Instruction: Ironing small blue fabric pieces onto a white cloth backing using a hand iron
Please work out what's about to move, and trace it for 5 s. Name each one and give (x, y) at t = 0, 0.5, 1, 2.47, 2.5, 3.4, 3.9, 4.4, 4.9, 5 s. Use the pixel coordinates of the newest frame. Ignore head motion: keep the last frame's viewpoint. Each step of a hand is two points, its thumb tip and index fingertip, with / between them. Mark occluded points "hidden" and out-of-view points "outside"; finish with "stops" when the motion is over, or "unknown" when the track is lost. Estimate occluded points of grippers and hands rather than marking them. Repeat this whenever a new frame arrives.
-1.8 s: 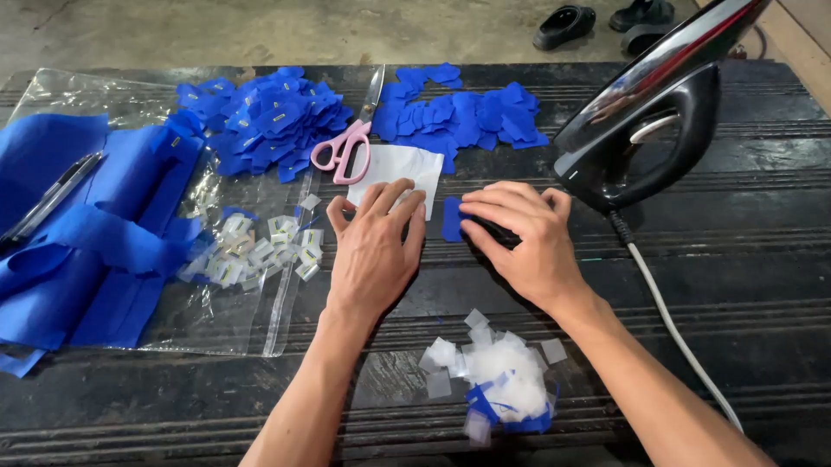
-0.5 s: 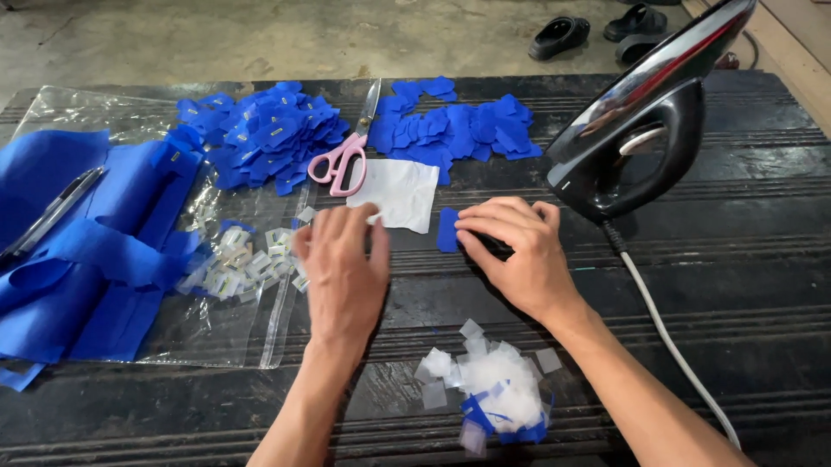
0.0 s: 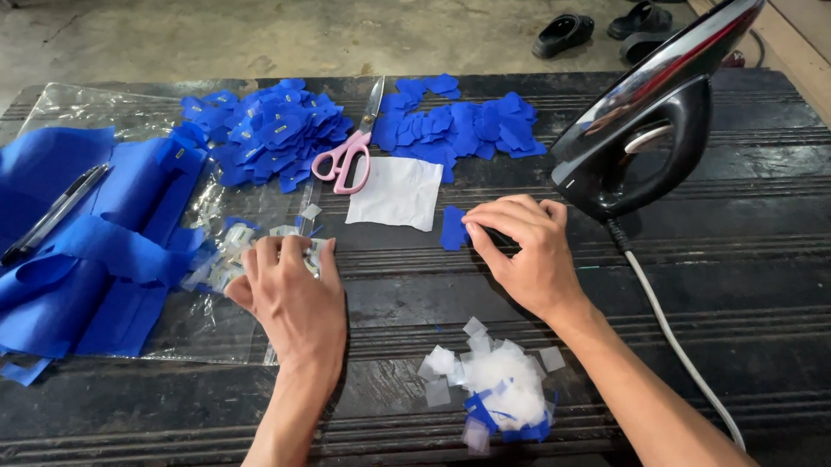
left hand: (329, 243)/(309, 248) (324, 225)/(315, 232) (437, 206)/(425, 187) (460, 224)/(431, 180) (459, 224)/(431, 180) (450, 244)/(449, 189) (455, 247)/(445, 189) stops
right hand: (470, 223)/(465, 224) (471, 223)/(468, 225) (471, 218)/(469, 217) (462, 229)/(466, 207) (463, 228)/(467, 208) (465, 231)/(464, 220) (459, 233)/(460, 215) stops

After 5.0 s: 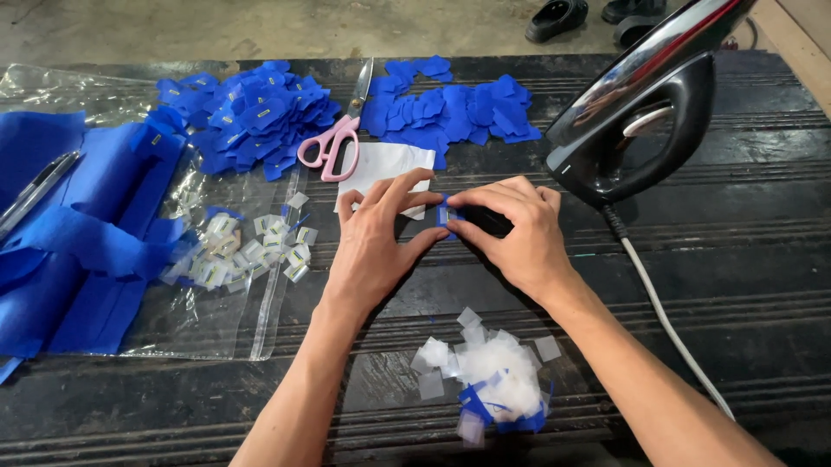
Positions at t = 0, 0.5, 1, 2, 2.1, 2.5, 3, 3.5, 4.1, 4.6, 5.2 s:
left hand: (445, 235)/(432, 175) (445, 235)/(432, 175) (445, 236)/(432, 175) (445, 236)/(430, 174) (445, 236)/(430, 174) (445, 236)/(430, 174) (445, 235)/(431, 172) (445, 235)/(430, 173) (445, 236)/(430, 173) (447, 230)/(428, 167) (399, 215)/(391, 167)

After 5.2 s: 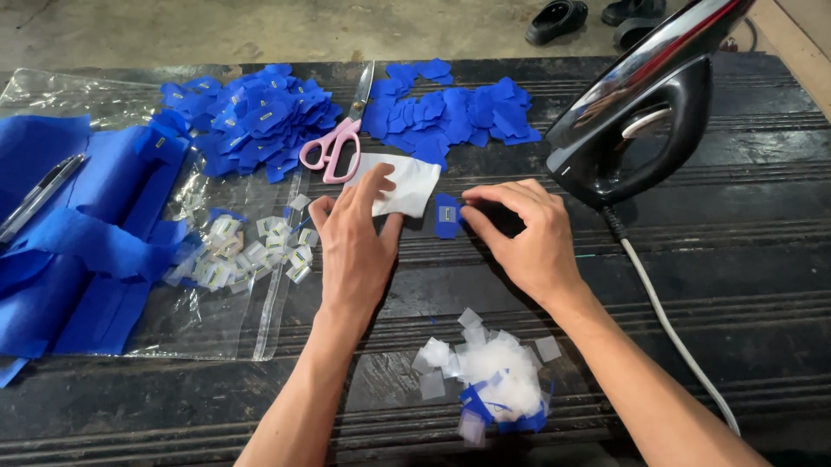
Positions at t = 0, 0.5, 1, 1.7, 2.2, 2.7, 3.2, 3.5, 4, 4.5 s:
white cloth square: (396, 184) (424, 203) (442, 213) (443, 221) stops
black and chrome iron: (638, 109) (638, 109) (638, 109) (638, 109) (638, 109) (638, 109) (637, 97) (585, 104) (561, 182) (563, 221)
left hand: (399, 216)/(391, 168) (435, 222)/(442, 222) (412, 212)/(406, 206) (414, 214)/(409, 206) (452, 235)/(436, 202) (451, 240)/(434, 203) (450, 238)/(435, 202) (455, 242)/(436, 202) (458, 247)/(435, 203) (462, 247)/(437, 205)
right hand: (463, 209)/(464, 196) (471, 202)/(453, 186) (489, 192)/(471, 191) (473, 222)/(477, 206) (471, 225)/(478, 206) (577, 167)/(604, 173) (659, 123)/(661, 136) (602, 91)/(623, 104) (545, 137)/(583, 147) (537, 206)/(570, 165)

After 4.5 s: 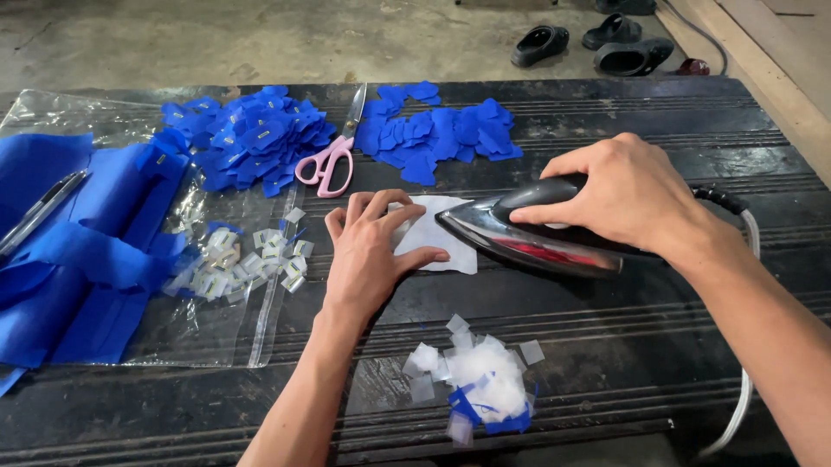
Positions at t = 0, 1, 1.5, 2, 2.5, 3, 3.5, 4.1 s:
black and chrome iron: (543, 231) (535, 236) (534, 235) (535, 237) (530, 233) (559, 168) (609, 104) (618, 119)
right hand: (518, 217)/(548, 179) (516, 227)/(543, 189) (514, 228)/(541, 190) (519, 233)/(545, 192) (511, 223)/(539, 189) (568, 142)/(584, 145) (640, 91)/(641, 121) (649, 118)/(650, 139)

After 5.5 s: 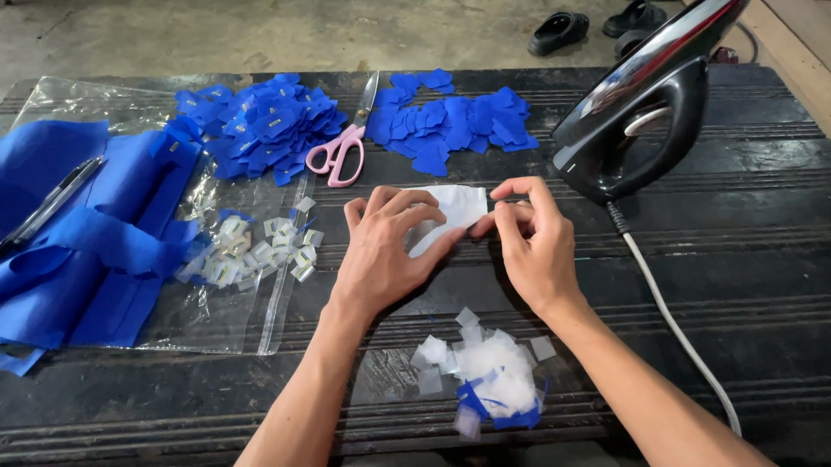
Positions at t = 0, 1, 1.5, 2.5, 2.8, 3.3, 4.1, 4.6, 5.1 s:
white cloth square: (445, 214) (417, 185) (400, 192) (389, 186) stops
clear square label film: hidden (448, 218) (448, 218) (448, 218) (448, 218) (447, 217) (454, 221) (469, 289) (470, 319)
left hand: (458, 237)/(444, 226) (406, 214)/(421, 194) (407, 219)/(402, 206) (443, 234)/(437, 209) (441, 232)/(438, 208) (442, 234)/(438, 210) (446, 240)/(443, 210) (440, 234)/(440, 216) (433, 222)/(439, 207)
right hand: (501, 205)/(493, 197) (476, 224)/(461, 225) (474, 224)/(462, 225) (454, 225)/(455, 208) (454, 224)/(455, 207) (460, 221)/(460, 216) (463, 217)/(464, 214) (476, 285)/(482, 275) (475, 311)/(474, 302)

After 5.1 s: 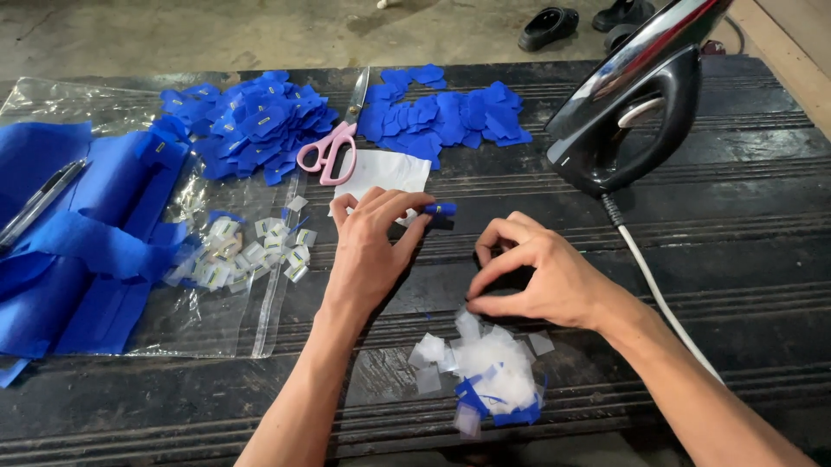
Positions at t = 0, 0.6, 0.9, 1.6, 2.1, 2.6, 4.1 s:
left hand: (428, 218)/(433, 202) (435, 230)/(421, 156) (435, 230)/(420, 155) (432, 221)/(419, 156) (433, 220)/(417, 157) (435, 222)/(427, 162) (435, 219)/(424, 165)
right hand: (472, 307)/(471, 298) (456, 207)/(450, 169) (446, 217)/(450, 178) (443, 221)/(453, 190) (444, 218)/(453, 191) (446, 214)/(455, 196) (445, 216)/(450, 198)

